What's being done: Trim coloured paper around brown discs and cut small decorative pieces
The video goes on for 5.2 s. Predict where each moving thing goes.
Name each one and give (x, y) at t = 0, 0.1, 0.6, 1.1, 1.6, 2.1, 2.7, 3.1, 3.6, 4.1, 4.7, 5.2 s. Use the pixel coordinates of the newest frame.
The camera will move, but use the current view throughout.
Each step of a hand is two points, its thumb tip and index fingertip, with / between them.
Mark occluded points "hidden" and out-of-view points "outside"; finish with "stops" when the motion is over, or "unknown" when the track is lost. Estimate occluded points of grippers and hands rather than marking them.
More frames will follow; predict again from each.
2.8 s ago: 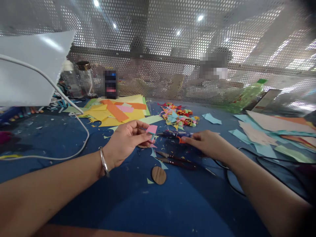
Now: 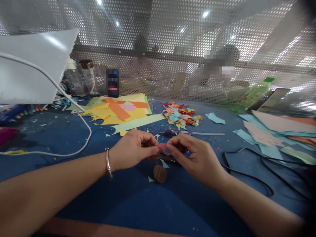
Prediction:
small pink paper piece: (162, 147) (163, 148) (164, 146) (166, 144) (169, 136) (166, 140) (165, 141) (164, 141) (167, 141) stops
left hand: (164, 150)/(160, 153) (164, 150)/(160, 153) (176, 171)/(176, 174) unknown
right hand: (168, 145)/(169, 152) (168, 145)/(169, 152) (173, 146)/(174, 151) (173, 145)/(174, 150) (174, 137)/(174, 142) (170, 143)/(169, 144) (168, 146)/(167, 145) (168, 146)/(168, 144) (172, 143)/(171, 144) stops

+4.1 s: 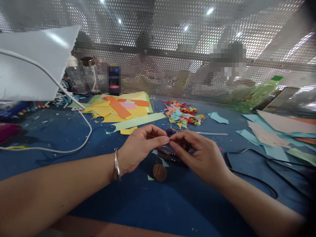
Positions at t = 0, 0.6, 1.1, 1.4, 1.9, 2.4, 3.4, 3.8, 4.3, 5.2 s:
small pink paper piece: (169, 140) (169, 140) (169, 140) (168, 141) (169, 141) (168, 142) (168, 144) (164, 146) (153, 150) (158, 154)
left hand: (171, 139)/(167, 138) (171, 138)/(166, 137) (170, 138)/(166, 138) (170, 136)/(165, 138) (171, 139)/(166, 139) (171, 140)/(165, 139) (172, 142)/(166, 141) (170, 144)/(163, 143) (159, 140)/(157, 139) (158, 157)/(161, 155)
right hand: (170, 143)/(169, 144) (171, 143)/(169, 144) (171, 143)/(170, 145) (171, 143)/(170, 146) (171, 145)/(169, 147) (171, 144)/(170, 147) (172, 146)/(169, 150) (171, 148)/(170, 152) (174, 161)/(177, 164) (176, 160)/(181, 164)

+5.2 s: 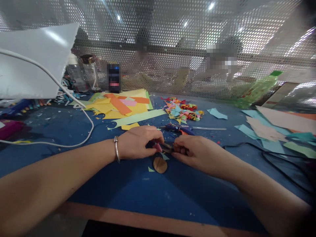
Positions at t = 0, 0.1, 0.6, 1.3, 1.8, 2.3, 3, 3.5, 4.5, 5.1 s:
small pink paper piece: (158, 147) (158, 147) (164, 136) (166, 137) (169, 139) stops
left hand: (158, 150)/(161, 148) (158, 149)/(160, 149) (168, 137)/(164, 136) (167, 137)/(167, 133) (173, 143)/(164, 133) (173, 147)/(166, 136) (171, 147)/(164, 129) (169, 145)/(167, 130) (171, 138)/(163, 128) (171, 141)/(163, 127)
right hand: (176, 153)/(181, 157) (176, 154)/(181, 157) (172, 143)/(174, 145) (174, 139)/(172, 143) (175, 139)/(173, 144) (175, 140)/(174, 144) (175, 139)/(173, 142) (171, 141)/(171, 141) (172, 140)/(172, 144) (172, 140)/(172, 144)

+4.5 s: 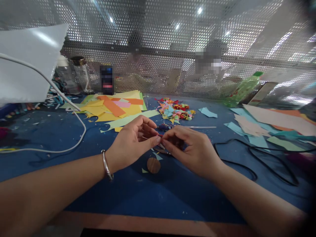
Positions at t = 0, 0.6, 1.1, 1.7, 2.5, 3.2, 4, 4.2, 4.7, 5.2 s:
small pink paper piece: (160, 139) (160, 140) (158, 140) (157, 137) (158, 137) (157, 137) (153, 132) (150, 129) (146, 123) (147, 126)
blue hot glue gun: (166, 128) (166, 128) (166, 128) (166, 128) (166, 128) (166, 128) (174, 129) (175, 129) (181, 119) (194, 108)
left hand: (162, 139)/(154, 129) (162, 142)/(154, 129) (160, 143)/(155, 128) (155, 140)/(155, 128) (158, 137)/(152, 123) (157, 139)/(152, 123) (150, 131)/(146, 121) (147, 127)/(144, 118) (145, 122)/(140, 113) (149, 126)/(144, 126)
right hand: (164, 141)/(164, 145) (164, 141)/(164, 145) (164, 141)/(164, 145) (166, 139)/(166, 143) (164, 141)/(163, 144) (166, 140)/(164, 144) (179, 133)/(184, 135) (177, 135)/(185, 134) (181, 128)/(186, 128) (189, 113)/(194, 121)

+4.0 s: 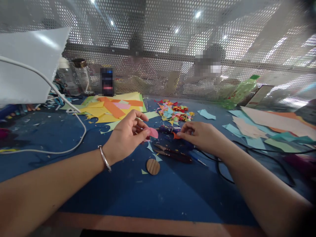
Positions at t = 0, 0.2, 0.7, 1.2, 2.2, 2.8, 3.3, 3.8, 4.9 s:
small pink paper piece: (153, 133) (150, 130) (146, 124) (147, 128) (146, 126) (148, 131) (147, 131) (147, 132) (155, 133)
blue hot glue gun: (174, 130) (175, 131) (180, 121) (192, 110) (187, 120) (181, 125) (181, 125) (181, 124) (174, 129)
left hand: (150, 132)/(146, 123) (147, 128)/(144, 120) (145, 124)/(140, 115) (149, 128)/(144, 127) (146, 127)/(142, 127) (148, 129)/(144, 129) (149, 129)/(144, 130) (147, 132)/(144, 131) (152, 131)/(153, 133)
right hand: (178, 134)/(183, 136) (177, 136)/(184, 135) (180, 129)/(185, 130) (188, 115)/(193, 123) (175, 131)/(185, 140) (172, 135)/(187, 144) (174, 135)/(188, 145) (174, 133)/(187, 143) (161, 138)/(162, 141)

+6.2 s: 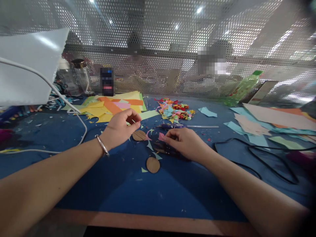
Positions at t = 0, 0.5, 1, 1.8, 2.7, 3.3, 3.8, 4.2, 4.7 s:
dark thread snips: (170, 151) (170, 151) (170, 151) (169, 144) (161, 100) (165, 103) (165, 105) (157, 106) (157, 112)
small yellow paper piece: (121, 130) (123, 130) (124, 130) (138, 121) (137, 119) (129, 108) (121, 95) (136, 117) (140, 118)
left hand: (140, 124)/(139, 122) (130, 128)/(129, 126) (129, 131)/(126, 128) (146, 121)/(139, 130) (144, 119)/(148, 128) (135, 111)/(138, 121) (128, 101)/(129, 111) (148, 121)/(148, 126) (150, 121)/(152, 127)
right hand: (161, 135)/(170, 146) (167, 143)/(174, 150) (167, 153)/(174, 154) (176, 156)/(177, 156) (167, 115)/(166, 125) (172, 113)/(170, 123) (169, 118)/(167, 128) (159, 128)/(160, 133) (158, 134)/(159, 137)

